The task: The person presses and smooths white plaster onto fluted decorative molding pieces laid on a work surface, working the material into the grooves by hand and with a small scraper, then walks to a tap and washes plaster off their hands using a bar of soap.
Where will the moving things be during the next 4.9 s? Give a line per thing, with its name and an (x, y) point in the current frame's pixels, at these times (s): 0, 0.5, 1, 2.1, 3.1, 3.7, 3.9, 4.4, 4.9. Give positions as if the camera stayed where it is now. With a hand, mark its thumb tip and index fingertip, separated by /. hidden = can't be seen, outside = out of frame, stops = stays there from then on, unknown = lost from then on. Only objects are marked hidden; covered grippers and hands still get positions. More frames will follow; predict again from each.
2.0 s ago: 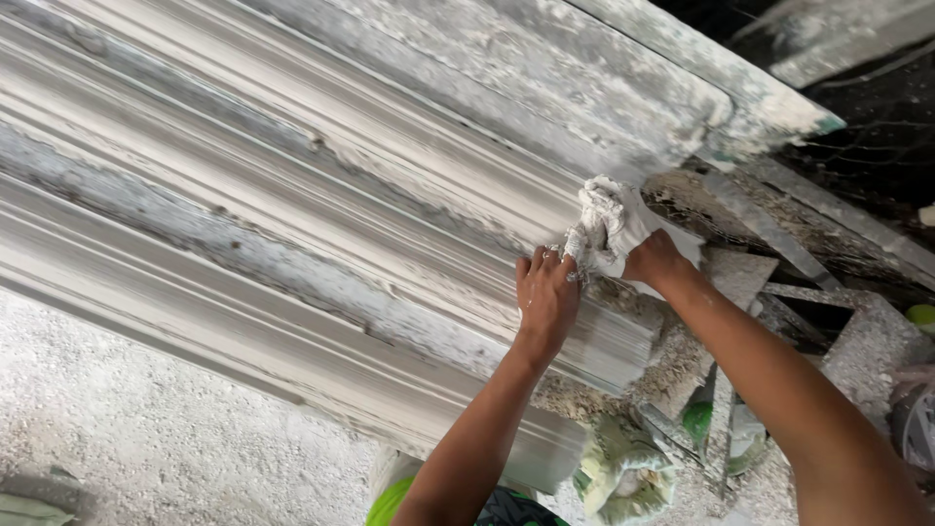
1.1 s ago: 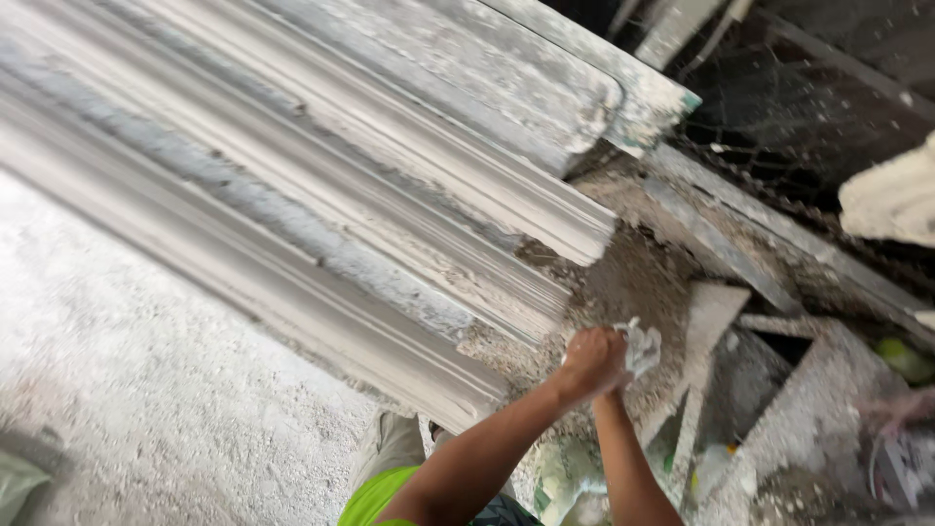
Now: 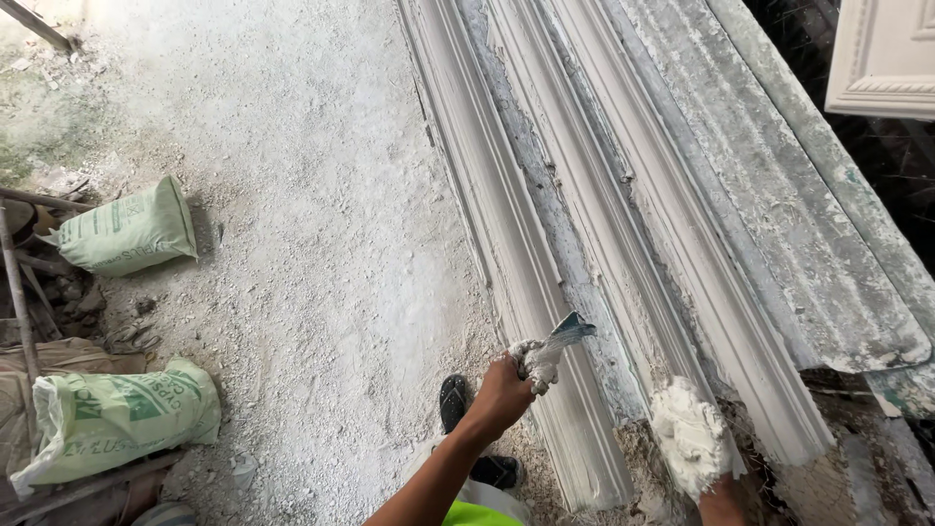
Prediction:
plaster-coated blue scraper: (549, 351) (553, 351) (567, 350) (536, 257) (437, 131) (421, 44) (428, 13) (401, 4) outside
left hand: (537, 381)/(537, 389) (547, 378)/(542, 367) (563, 373)/(559, 353) (530, 277)/(535, 268) (417, 154)/(421, 138) (407, 60)/(409, 54) (416, 24)/(420, 21) (390, 12)/(393, 13) outside
right hand: (698, 417)/(670, 398) (702, 426)/(687, 409) (696, 454)/(711, 417) (610, 270)/(644, 232) (557, 130)/(589, 88) (534, 110)/(551, 84) (537, 113)/(552, 91) outside (517, 19)/(533, 2)

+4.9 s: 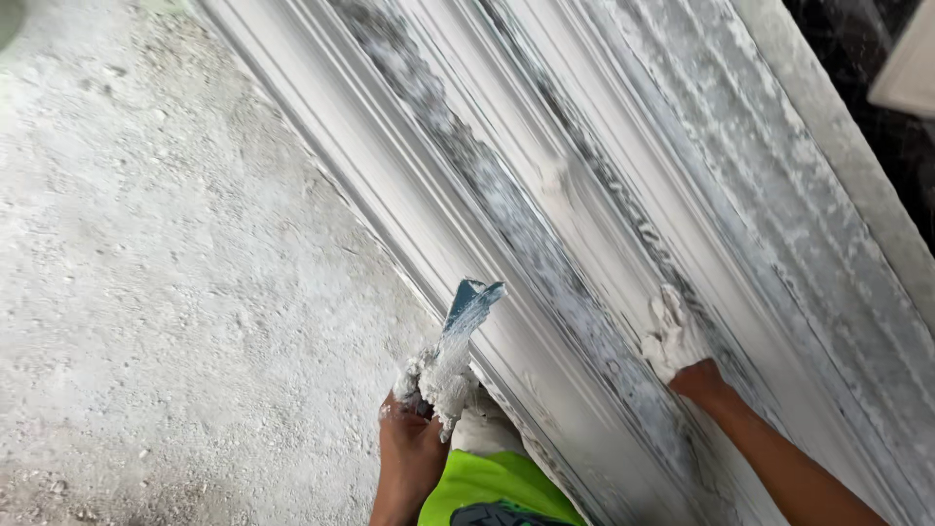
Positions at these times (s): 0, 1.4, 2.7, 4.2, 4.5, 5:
plaster-coated blue scraper: (454, 342) (317, 39) outside outside (406, 19) (460, 98)
left hand: (450, 402)/(438, 369) (301, 83)/(304, 72) outside (355, 41)/(348, 33) (390, 86)/(384, 85) (437, 147)/(435, 145)
right hand: (638, 320)/(649, 283) outside outside outside outside (464, 100)/(477, 40)

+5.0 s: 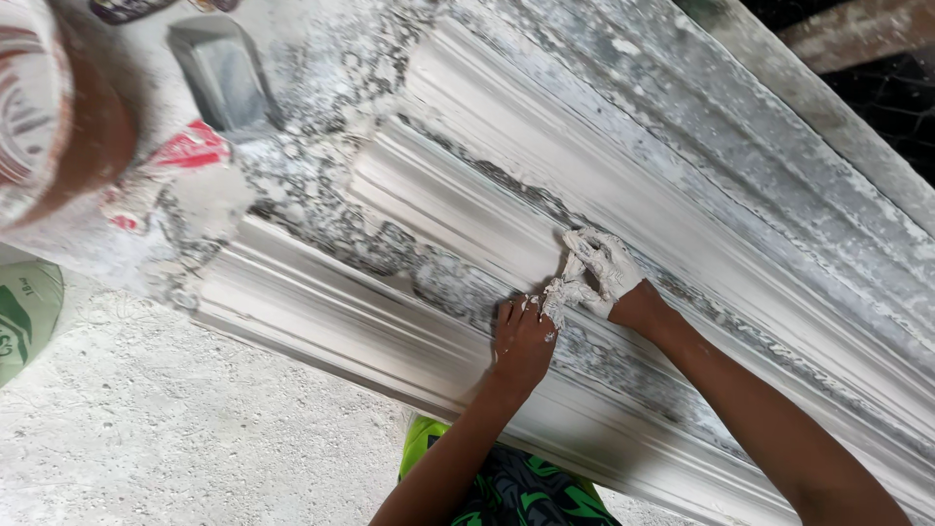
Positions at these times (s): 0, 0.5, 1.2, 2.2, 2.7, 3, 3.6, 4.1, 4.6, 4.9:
plaster-coated blue scraper: (560, 281) (648, 327) (786, 392) outside outside outside outside outside outside outside
left hand: (551, 326)/(546, 322) (636, 359)/(629, 353) (784, 426)/(782, 415) outside outside outside outside outside outside outside
right hand: (570, 290)/(567, 237) (662, 342)/(671, 293) (788, 387)/(799, 357) outside outside outside outside outside outside outside

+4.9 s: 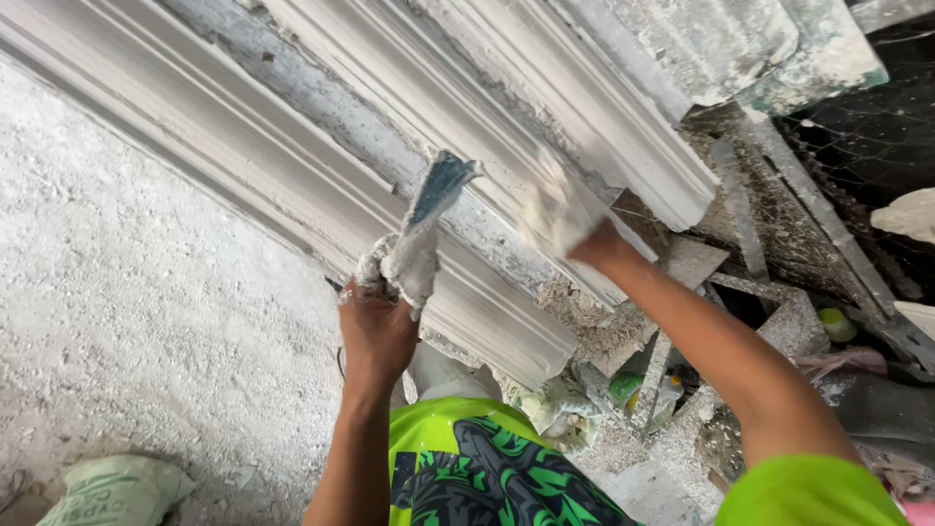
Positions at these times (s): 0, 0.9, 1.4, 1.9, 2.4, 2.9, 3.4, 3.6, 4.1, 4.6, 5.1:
plaster-coated blue scraper: (424, 222) (248, 158) (35, 9) outside outside outside outside outside hidden hidden outside
left hand: (427, 272)/(417, 247) (260, 203)/(255, 182) (33, 53)/(41, 38) outside outside outside outside outside unknown
right hand: (540, 193)/(537, 146) (423, 112)/(432, 70) outside outside outside outside outside outside outside unknown

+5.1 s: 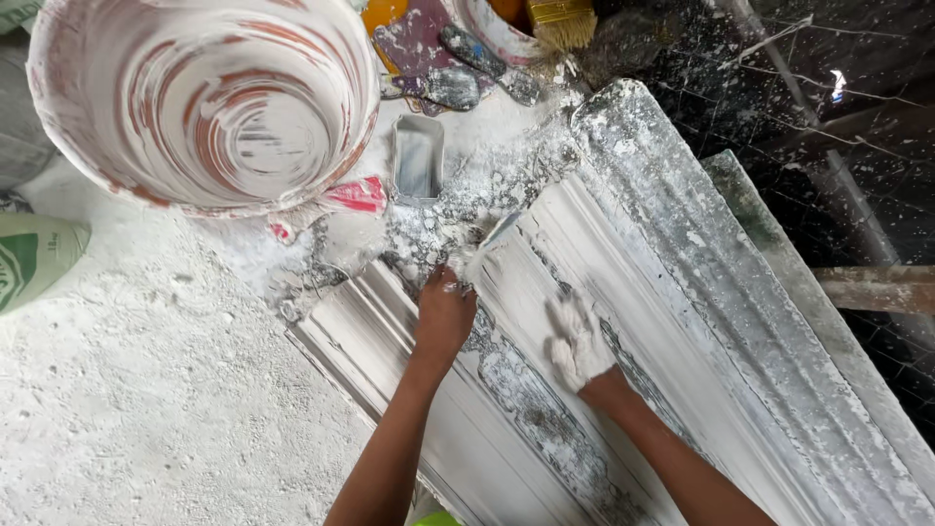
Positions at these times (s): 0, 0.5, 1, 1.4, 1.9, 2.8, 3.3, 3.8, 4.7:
plaster-coated blue scraper: (481, 253) (482, 271) (477, 264) (540, 351) (619, 451) outside outside outside outside
left hand: (469, 292)/(456, 273) (477, 309)/(471, 298) (469, 305)/(460, 293) (527, 386)/(524, 373) (602, 490)/(602, 482) outside outside outside outside
right hand: (550, 341)/(558, 335) (491, 277)/(502, 229) (483, 274)/(496, 226) (546, 355)/(561, 313) (630, 466)/(641, 417) outside outside outside outside

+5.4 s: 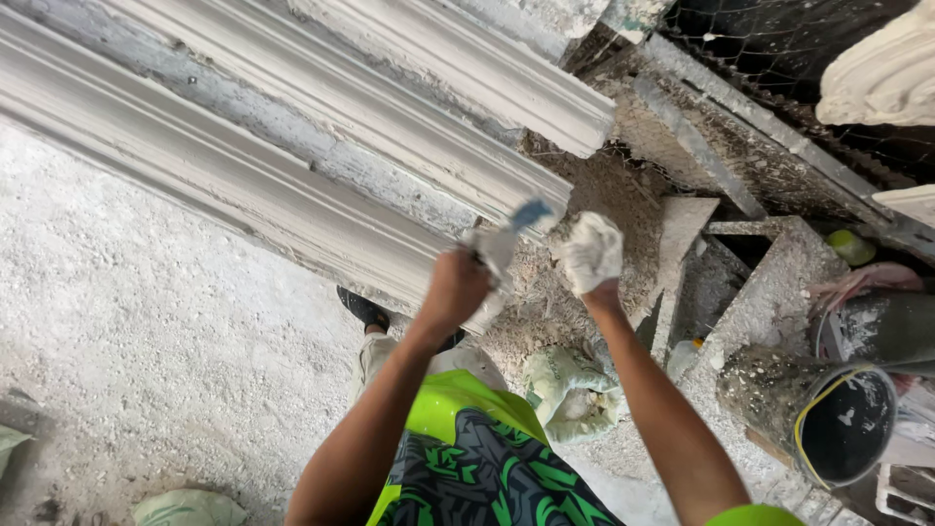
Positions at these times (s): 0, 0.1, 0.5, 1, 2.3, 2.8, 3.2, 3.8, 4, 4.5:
plaster-coated blue scraper: (507, 237) (469, 214) (428, 240) (497, 196) (569, 276) (364, 260) (287, 361) (358, 373) (388, 374) (546, 336)
left hand: (490, 267)/(492, 275) (456, 257)/(461, 241) (431, 277)/(427, 265) (488, 232)/(487, 225) (568, 301)/(570, 289) (371, 297)/(368, 273) (306, 382)/(305, 367) (370, 404)/(377, 404) (399, 403)/(398, 404) (541, 374)/(534, 365)
right hand: (565, 224)/(595, 194) (533, 228)/(554, 198) (530, 227)/(538, 191) (593, 186)/(582, 182) (566, 268)/(566, 260) (482, 186)/(477, 180) (444, 248)/(431, 250) (531, 324)/(507, 330) (514, 333)/(495, 341) (552, 346)/(536, 354)

